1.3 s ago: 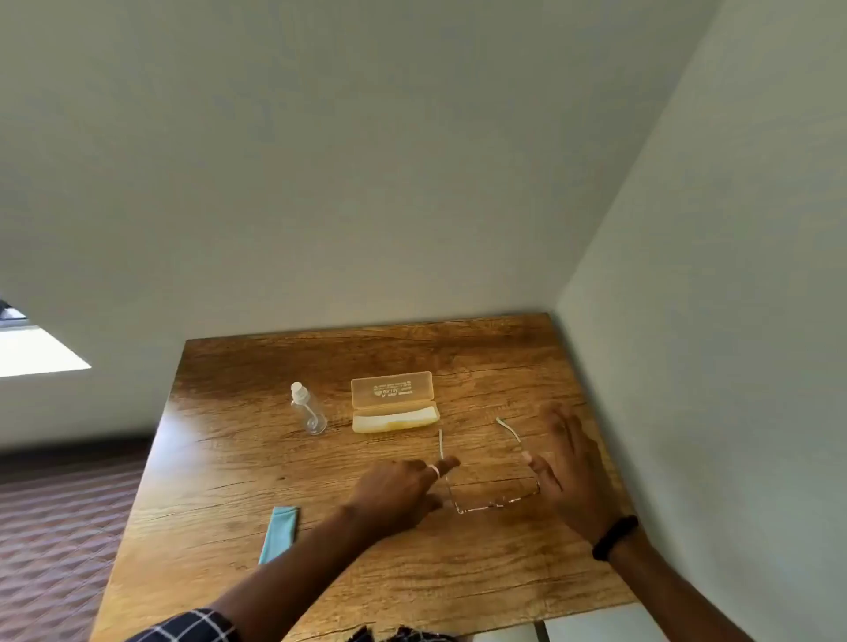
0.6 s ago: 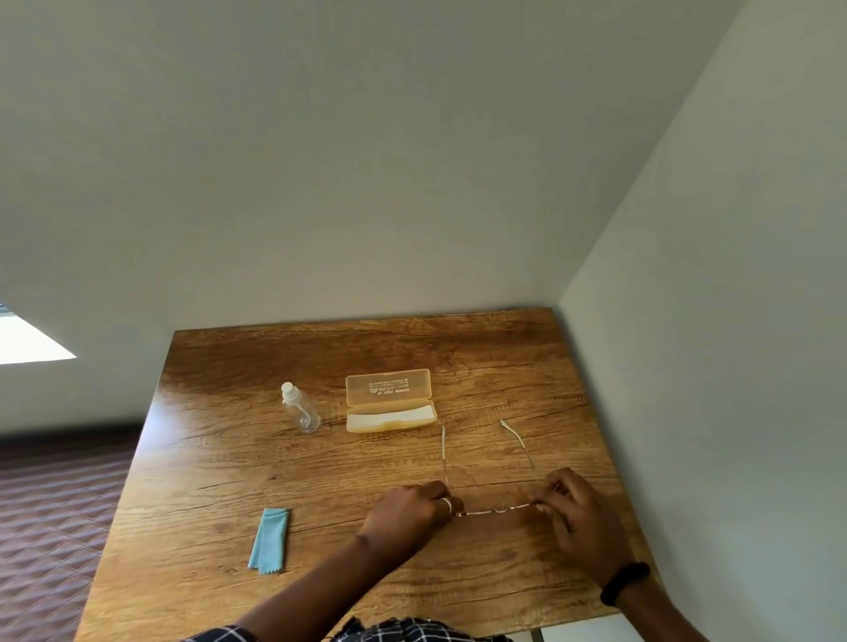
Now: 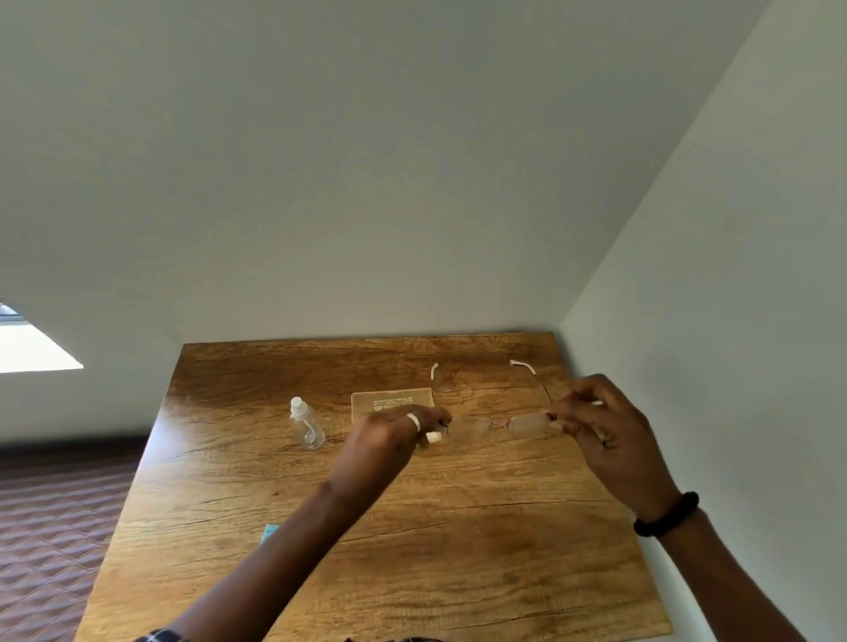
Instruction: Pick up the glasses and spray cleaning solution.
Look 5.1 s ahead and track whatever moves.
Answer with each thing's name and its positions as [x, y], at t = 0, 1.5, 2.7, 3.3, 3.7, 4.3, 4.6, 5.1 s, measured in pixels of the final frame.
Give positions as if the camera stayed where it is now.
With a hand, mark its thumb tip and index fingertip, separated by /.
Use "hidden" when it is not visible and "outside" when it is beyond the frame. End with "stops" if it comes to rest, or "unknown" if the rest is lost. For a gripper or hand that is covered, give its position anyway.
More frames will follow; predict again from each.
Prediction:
metal-framed glasses: [499, 425] [271, 280] [212, 329] [194, 334] [213, 326] [352, 273] [402, 273] [423, 289]
small clear spray bottle: [307, 425] [307, 425] [304, 428] [298, 424] [311, 420] [408, 372] [406, 380] [414, 391]
left hand: [428, 426]/[448, 412] [175, 297]/[191, 274] [111, 343]/[127, 330] [81, 346]/[103, 338] [112, 335]/[130, 325] [285, 294]/[289, 278] [332, 288]/[338, 269] [351, 309]/[358, 282]
right hand: [554, 418]/[547, 410] [375, 257]/[358, 248] [288, 445]/[291, 396] [283, 440]/[280, 393] [283, 430]/[291, 379] [366, 371]/[386, 294] [364, 380]/[369, 301] [369, 378]/[379, 302]

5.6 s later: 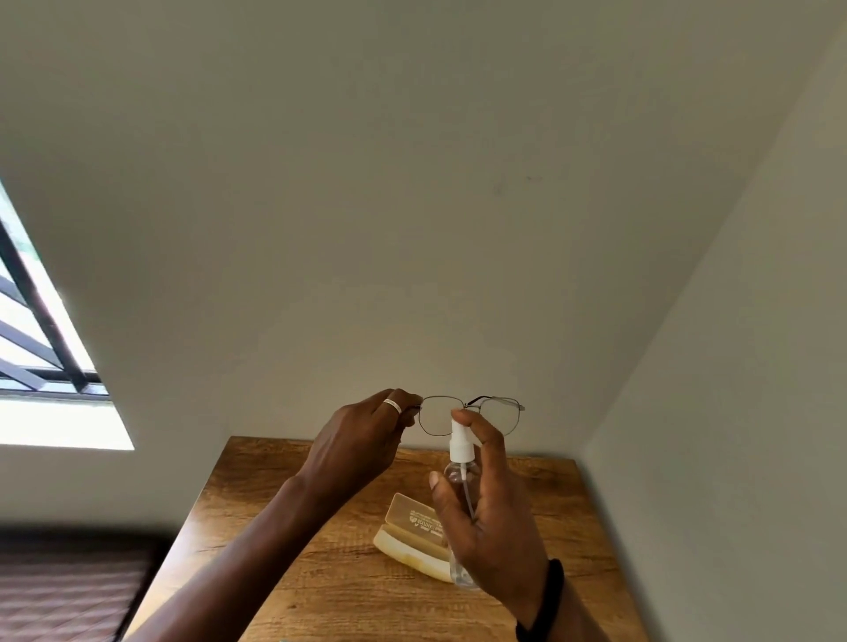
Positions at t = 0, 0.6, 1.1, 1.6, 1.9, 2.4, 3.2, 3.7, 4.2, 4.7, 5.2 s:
metal-framed glasses: [471, 409] [468, 414] [469, 417] [464, 415] [469, 415] [476, 422] [514, 402] [545, 396] [536, 383] [445, 351] [449, 352]
small clear spray bottle: [463, 496] [469, 503] [469, 509] [538, 503] [539, 502] [533, 458] [570, 411] [575, 426] [550, 449] [472, 451] [443, 412]
left hand: [407, 424]/[418, 401] [404, 426]/[415, 404] [404, 430]/[415, 406] [399, 428]/[411, 402] [402, 426]/[415, 401] [410, 436]/[423, 407] [424, 433]/[420, 414] [500, 422]/[509, 409] [479, 404]/[483, 401] [370, 350]/[389, 332] [377, 351]/[392, 338]
right hand: [429, 477]/[450, 418] [433, 486]/[449, 428] [434, 491]/[449, 436] [504, 470]/[527, 429] [506, 469]/[525, 430] [500, 440]/[517, 449] [526, 405]/[538, 400] [551, 396]/[552, 397] [541, 396]/[544, 391] [435, 446]/[462, 395] [404, 412]/[432, 355]

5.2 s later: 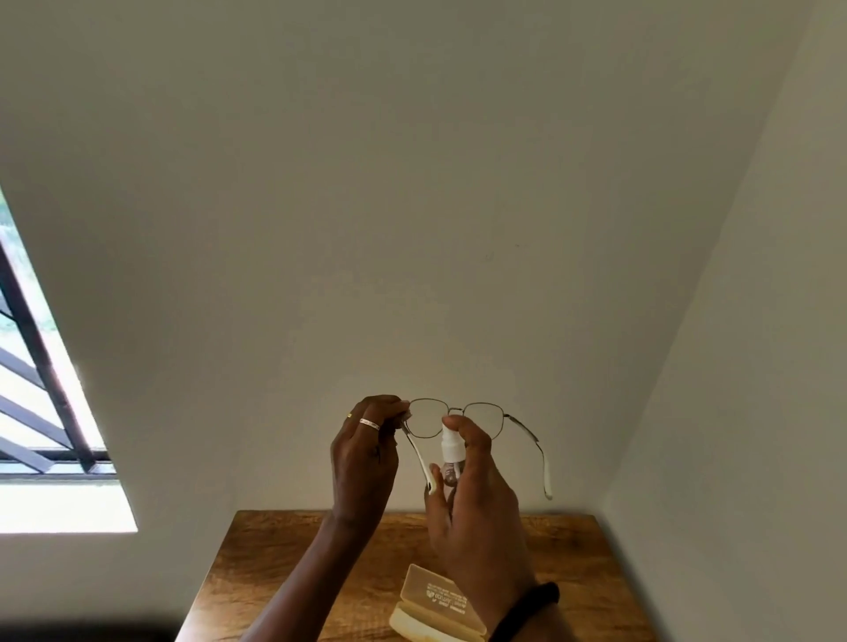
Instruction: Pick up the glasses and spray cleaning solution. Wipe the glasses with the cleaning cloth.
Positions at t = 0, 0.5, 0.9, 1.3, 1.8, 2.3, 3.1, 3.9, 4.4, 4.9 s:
metal-framed glasses: [455, 414] [462, 416] [463, 418] [461, 417] [466, 417] [448, 419] [319, 485] [302, 491] [305, 488] [311, 490]
small clear spray bottle: [454, 478] [461, 481] [464, 496] [511, 488] [524, 487] [483, 502] [317, 579] [304, 599] stops
left hand: [386, 417]/[400, 404] [392, 422]/[409, 408] [395, 423]/[410, 408] [391, 425]/[408, 409] [397, 426]/[412, 411] [376, 429]/[393, 416] [248, 498]/[259, 493] [232, 502]/[241, 494] [239, 498]/[245, 497] [245, 502]/[251, 499]
right hand: [416, 480]/[440, 421] [426, 480]/[451, 429] [430, 491]/[450, 445] [475, 476]/[508, 432] [486, 472]/[519, 429] [452, 489]/[474, 446] [298, 601]/[304, 570] [303, 628]/[325, 575] outside outside

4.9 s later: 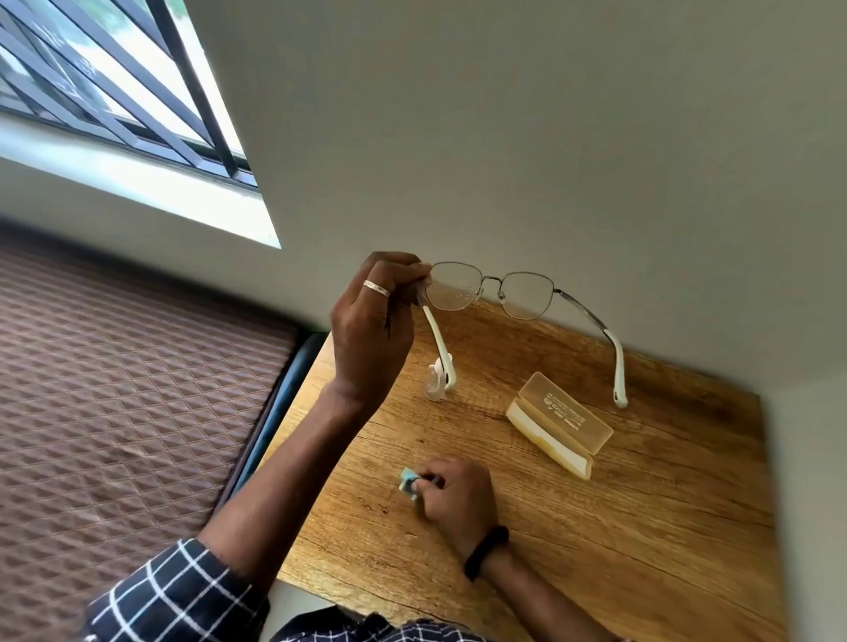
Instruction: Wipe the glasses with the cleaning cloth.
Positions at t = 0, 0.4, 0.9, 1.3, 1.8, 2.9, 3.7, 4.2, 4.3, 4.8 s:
metal-framed glasses: [491, 285] [583, 277] outside outside outside outside outside [793, 353] [791, 357] [797, 406]
light blue cleaning cloth: [412, 483] [542, 425] outside outside outside outside outside outside outside outside
left hand: [409, 274]/[416, 272] [481, 263]/[497, 258] [698, 274]/[758, 265] [814, 301]/outside [783, 278]/outside outside [802, 221]/outside [626, 302]/[710, 303] [631, 320]/[697, 313] [646, 378]/[691, 372]
right hand: [414, 482]/[410, 478] [540, 431]/[531, 415] outside outside outside outside outside outside outside outside

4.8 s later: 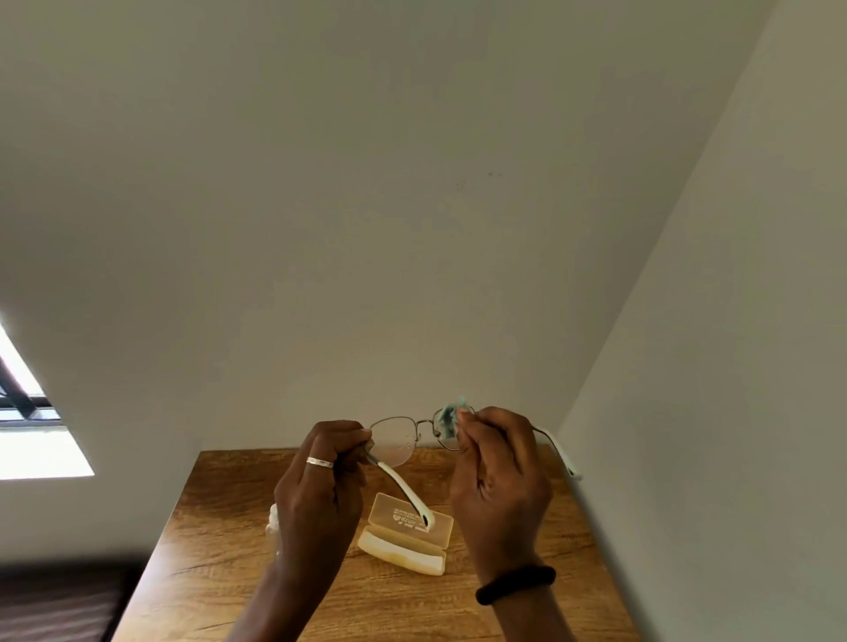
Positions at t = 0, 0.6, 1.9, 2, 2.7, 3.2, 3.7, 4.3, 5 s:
metal-framed glasses: [425, 428] [420, 450] [402, 484] [398, 475] [416, 478] [401, 488] [410, 475] [402, 475] [405, 467]
light blue cleaning cloth: [451, 420] [444, 450] [419, 493] [420, 515] [409, 502] [550, 442] [412, 486] [409, 505] [556, 524]
left hand: [350, 445]/[364, 430] [336, 463]/[361, 450] [325, 485]/[346, 474] [330, 488]/[342, 481] [403, 528]/[393, 526] [396, 549]/[394, 537] [391, 530]/[400, 506] [383, 510]/[384, 498] [379, 515]/[378, 500]
right hand: [467, 423]/[465, 411] [462, 448]/[454, 432] [430, 497]/[427, 483] [435, 515]/[431, 497] [403, 514]/[410, 488] [563, 458]/[561, 440] [409, 479]/[400, 467] [402, 509]/[394, 492] [569, 545]/[555, 517]

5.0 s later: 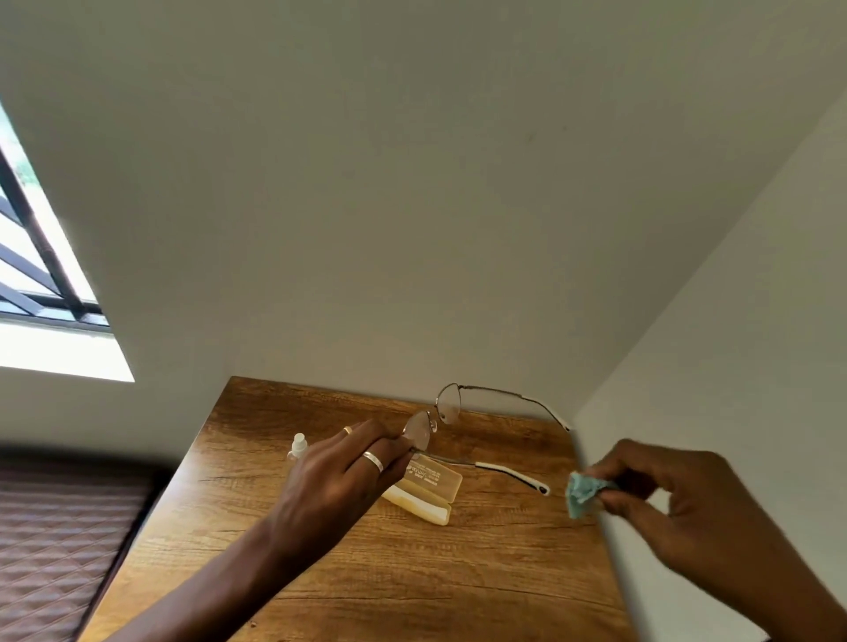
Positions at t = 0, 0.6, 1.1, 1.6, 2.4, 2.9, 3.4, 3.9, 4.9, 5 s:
metal-framed glasses: [435, 416] [448, 449] [443, 479] [443, 495] [464, 540] [463, 550] [457, 481] [475, 493] [433, 485] [428, 485]
light blue cleaning cloth: [584, 492] [500, 411] [474, 434] [468, 430] [455, 455] [509, 435] [557, 382] [440, 414] [568, 381] [516, 438]
left hand: [405, 456]/[406, 442] [409, 495]/[422, 481] [426, 551]/[435, 540] [445, 404]/[447, 402] [443, 460]/[445, 472] [445, 466]/[438, 477] [427, 426]/[430, 435] [444, 434]/[449, 442] [393, 445]/[397, 453] [382, 452]/[381, 458]
right hand: [593, 515]/[586, 485] [497, 410]/[507, 407] [474, 431]/[471, 420] [469, 422]/[464, 411] [461, 442]/[445, 439] [519, 428]/[507, 421] [564, 390]/[573, 375] [446, 430]/[449, 411] [580, 395]/[595, 376] [525, 450]/[538, 432]

